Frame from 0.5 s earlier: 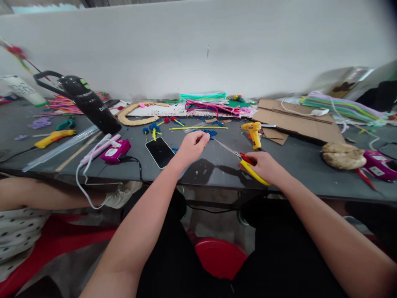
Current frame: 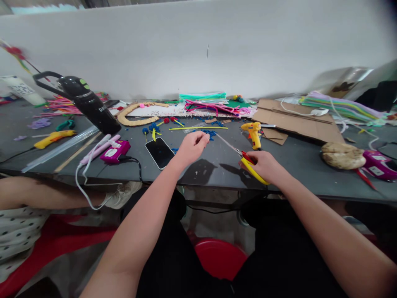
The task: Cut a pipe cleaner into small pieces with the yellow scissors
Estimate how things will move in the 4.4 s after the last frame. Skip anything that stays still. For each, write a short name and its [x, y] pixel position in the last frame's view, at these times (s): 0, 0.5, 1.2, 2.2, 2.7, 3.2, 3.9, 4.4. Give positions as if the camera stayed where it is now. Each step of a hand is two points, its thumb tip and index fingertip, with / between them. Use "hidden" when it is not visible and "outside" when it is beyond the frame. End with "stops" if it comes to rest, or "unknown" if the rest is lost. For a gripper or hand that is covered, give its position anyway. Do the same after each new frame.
short blue pipe cleaner: [175, 151] [175, 151] [176, 151] [193, 139] [198, 136] [205, 131] [203, 143] [204, 144]
left hand: [210, 136]/[206, 146] [210, 137]/[207, 145] [177, 149]/[173, 153] [192, 138]/[193, 136] [196, 135]/[197, 135] [204, 134]/[203, 133] [201, 144]/[200, 146] [200, 145]/[202, 146]

